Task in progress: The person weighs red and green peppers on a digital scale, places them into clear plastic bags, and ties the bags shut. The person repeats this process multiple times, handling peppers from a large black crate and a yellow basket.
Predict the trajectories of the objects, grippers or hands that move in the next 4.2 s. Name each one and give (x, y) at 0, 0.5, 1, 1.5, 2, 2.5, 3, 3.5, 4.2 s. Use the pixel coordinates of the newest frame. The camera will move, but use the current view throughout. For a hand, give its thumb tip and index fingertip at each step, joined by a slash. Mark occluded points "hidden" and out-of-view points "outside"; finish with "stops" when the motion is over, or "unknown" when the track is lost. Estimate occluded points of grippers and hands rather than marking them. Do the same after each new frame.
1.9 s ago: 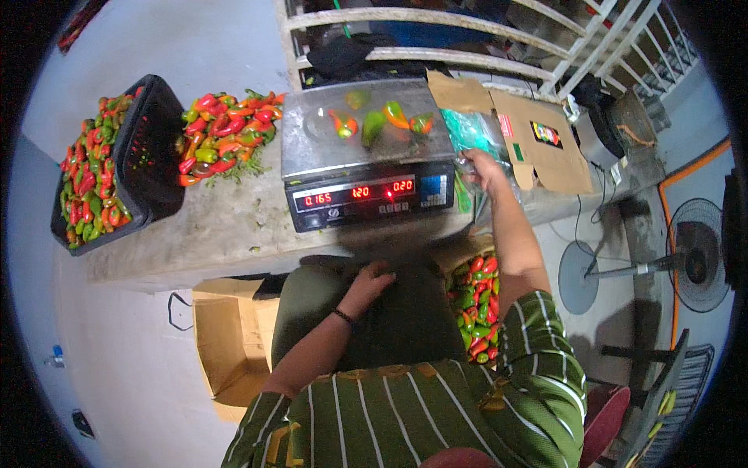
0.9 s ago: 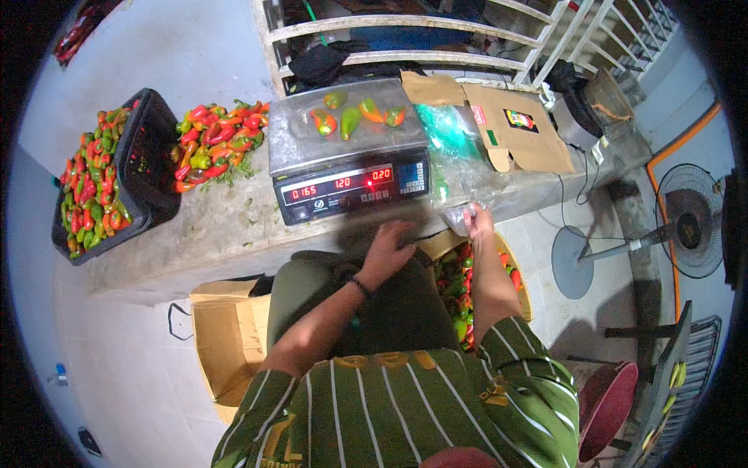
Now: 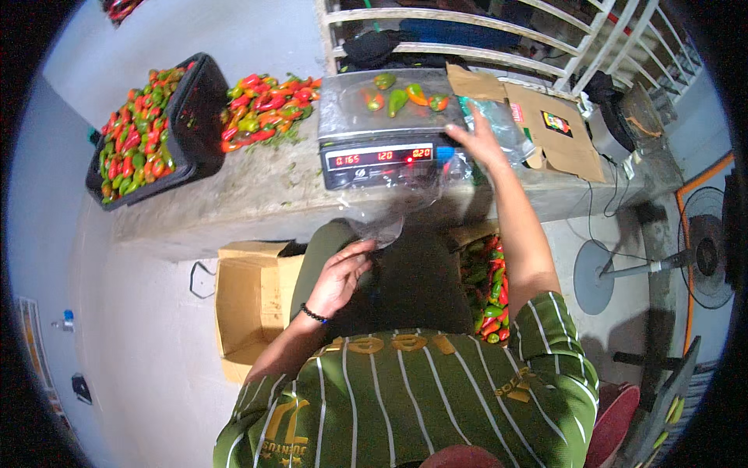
clear plastic bag: (386, 211) (288, 292) (299, 299) (328, 261) (325, 266) (328, 257) (341, 239) (338, 267) (344, 260)
left hand: (360, 260)/(369, 245) (292, 315)/(299, 316) (281, 320)/(288, 313) (306, 283)/(315, 264) (280, 233)/(261, 210) (273, 222)/(272, 234) (262, 244)/(269, 242) (320, 258)/(325, 268) (322, 264)/(323, 264)
right hand: (450, 132)/(470, 107) (388, 250)/(368, 214) (343, 308)/(342, 298) (355, 238)/(347, 229) (353, 237)/(345, 237) (384, 258)/(377, 244) (420, 200)/(424, 192) (355, 249)/(360, 252) (362, 237)/(358, 241)

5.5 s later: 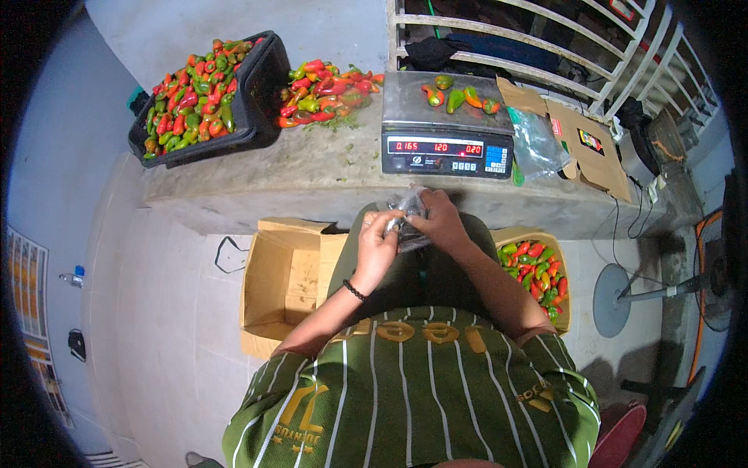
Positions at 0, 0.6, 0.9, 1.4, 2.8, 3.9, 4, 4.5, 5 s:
clear plastic bag: (408, 220) (426, 207) (422, 210) (430, 212) (438, 230) (435, 213) (434, 215) (431, 215) (428, 180)
handful of red and green peppers: (444, 95) (444, 95) (444, 95) (444, 95) (439, 93) (455, 233) (456, 228) (445, 197) (417, 217)
left hand: (394, 224)/(398, 209) (412, 208)/(406, 198) (424, 221)/(419, 208) (424, 209)/(428, 205) (433, 217)/(436, 217) (438, 208)/(442, 206) (444, 215)/(445, 210) (423, 191)/(432, 190) (404, 119)/(410, 127)
right hand: (414, 215)/(419, 192) (463, 129)/(466, 124) (475, 109)/(480, 89) (482, 107)/(488, 91) (430, 106)/(447, 74) (454, 213)/(442, 213) (454, 207)/(443, 209) (447, 185)/(437, 178) (470, 166)/(471, 158)

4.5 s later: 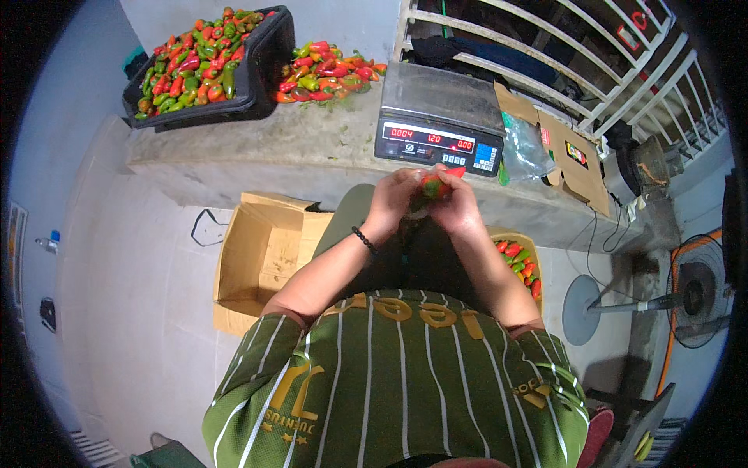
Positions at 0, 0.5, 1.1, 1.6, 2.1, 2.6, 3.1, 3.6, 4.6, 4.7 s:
clear plastic bag: (421, 199) (426, 162) (435, 207) (417, 211) (418, 199) (439, 215) (451, 239) (454, 242) (468, 239) (468, 240)
handful of red and green peppers: (436, 185) (410, 197) (432, 220) (410, 212) (408, 212) (423, 239) (445, 258) (444, 263) (457, 270) (457, 271)
left hand: (417, 175)/(425, 176) (412, 102)/(417, 110) (456, 134)/(456, 129) (409, 216)/(402, 186) (380, 213)/(406, 198) (389, 224)/(412, 212) (441, 273)/(449, 233) (438, 276)/(454, 242) (449, 257)/(458, 247) (449, 253)/(458, 244)
right hand: (439, 172)/(430, 166) (467, 154)/(469, 147) (452, 150)/(451, 115) (418, 154)/(415, 150) (431, 132)/(434, 147) (478, 118)/(472, 117) (448, 169)/(454, 175) (467, 192)/(480, 195) (475, 176)/(495, 166) (480, 178)/(502, 162)

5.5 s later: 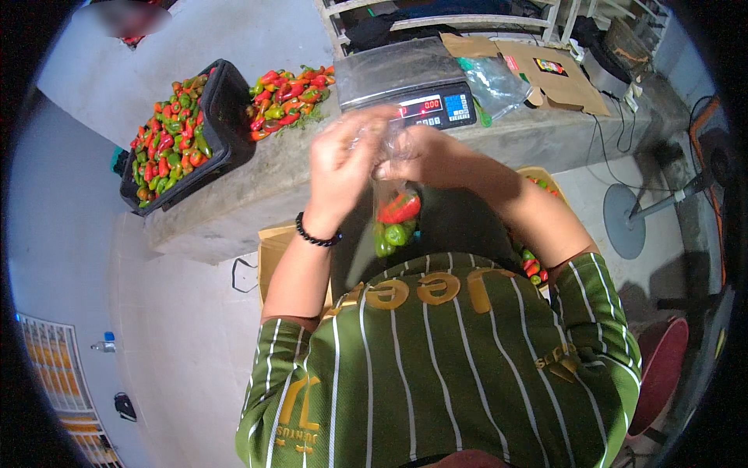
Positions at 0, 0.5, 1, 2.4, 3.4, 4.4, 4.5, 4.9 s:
clear plastic bag: (395, 199) (410, 212) (395, 186) (319, 217) (353, 194) (350, 185) (359, 191) (378, 205)
handful of red and green peppers: (395, 222) (441, 235) (406, 201) hidden (361, 194) (364, 194) (366, 203) (393, 205)
left hand: (378, 128)/(381, 107) (438, 259)/(446, 212) (391, 159)/(405, 171) (403, 252)/(411, 237) (333, 166)/(346, 180) (344, 174)/(349, 176) (351, 181)/(359, 182) (361, 181)/(371, 199)
right hand: (382, 171)/(379, 165) (352, 167)/(352, 163) (380, 138)/(375, 62) (354, 243)/(352, 219) (394, 242)/(378, 190) (409, 193)/(386, 185) (409, 208)/(381, 196) (410, 197)/(384, 206)

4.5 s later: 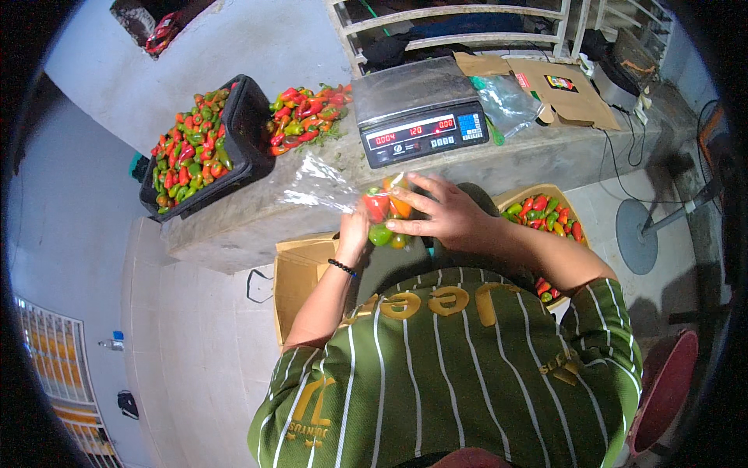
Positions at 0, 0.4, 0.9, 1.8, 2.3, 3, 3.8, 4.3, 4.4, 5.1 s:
clear plastic bag: (374, 208) (392, 222) (394, 212) (389, 214) (394, 211) (397, 207) (402, 227) (379, 191) (369, 187) (386, 230)
handful of red and green peppers: (381, 220) (407, 223) (394, 216) (388, 222) (411, 216) (405, 209) (405, 231) (391, 188) (382, 184) (379, 246)
left hand: (367, 198)/(375, 199) (376, 199)/(385, 216) (371, 200)/(386, 220) (385, 202)/(391, 210) (384, 197)/(388, 206) (388, 202)/(394, 212) (393, 210)/(401, 222) (369, 184)/(373, 191) (359, 180)/(364, 188) (390, 216)/(382, 223)
right hand: (422, 226)/(395, 213) (423, 215)/(398, 223) (425, 236)/(395, 208) (421, 220)/(397, 202) (427, 209)/(411, 213) (414, 222)/(407, 198) (426, 232)/(410, 197) (414, 201)/(407, 218) (407, 210)/(407, 222) (425, 101)/(418, 100)

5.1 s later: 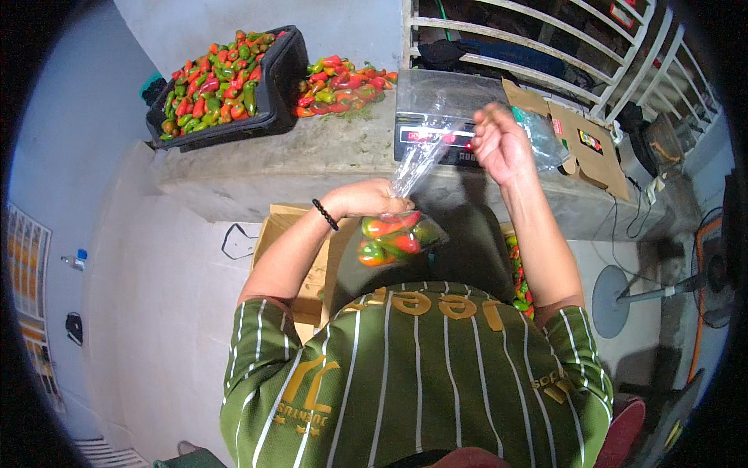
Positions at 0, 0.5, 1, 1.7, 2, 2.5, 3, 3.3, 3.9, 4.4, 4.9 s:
clear plastic bag: (401, 225) (386, 258) (390, 263) (457, 262) (418, 252) (415, 227) (465, 168) (441, 233) (489, 192) (444, 197) (467, 177)
handful of red and green peppers: (389, 239) (375, 265) (383, 266) (392, 264) (395, 263) (409, 239) (461, 169) (435, 238) (489, 193) (440, 201) (466, 176)
left hand: (410, 212)/(398, 217) (403, 247)/(392, 242) (425, 251)/(424, 245) (446, 248)/(448, 260) (434, 244)/(441, 251) (427, 220)/(423, 209) (429, 212)/(432, 177) (443, 202)/(459, 155) (487, 251)/(493, 229) (465, 161)/(474, 151) (474, 204)/(471, 177)
right hand: (482, 116)/(476, 113) (435, 236)/(429, 218) (405, 252)/(379, 243) (453, 246)/(442, 256) (439, 259)/(419, 248) (486, 172)/(490, 172) (492, 148)/(499, 149) (474, 153)/(480, 151) (483, 112)/(492, 119) (479, 137)/(486, 141) (497, 120)/(506, 126)

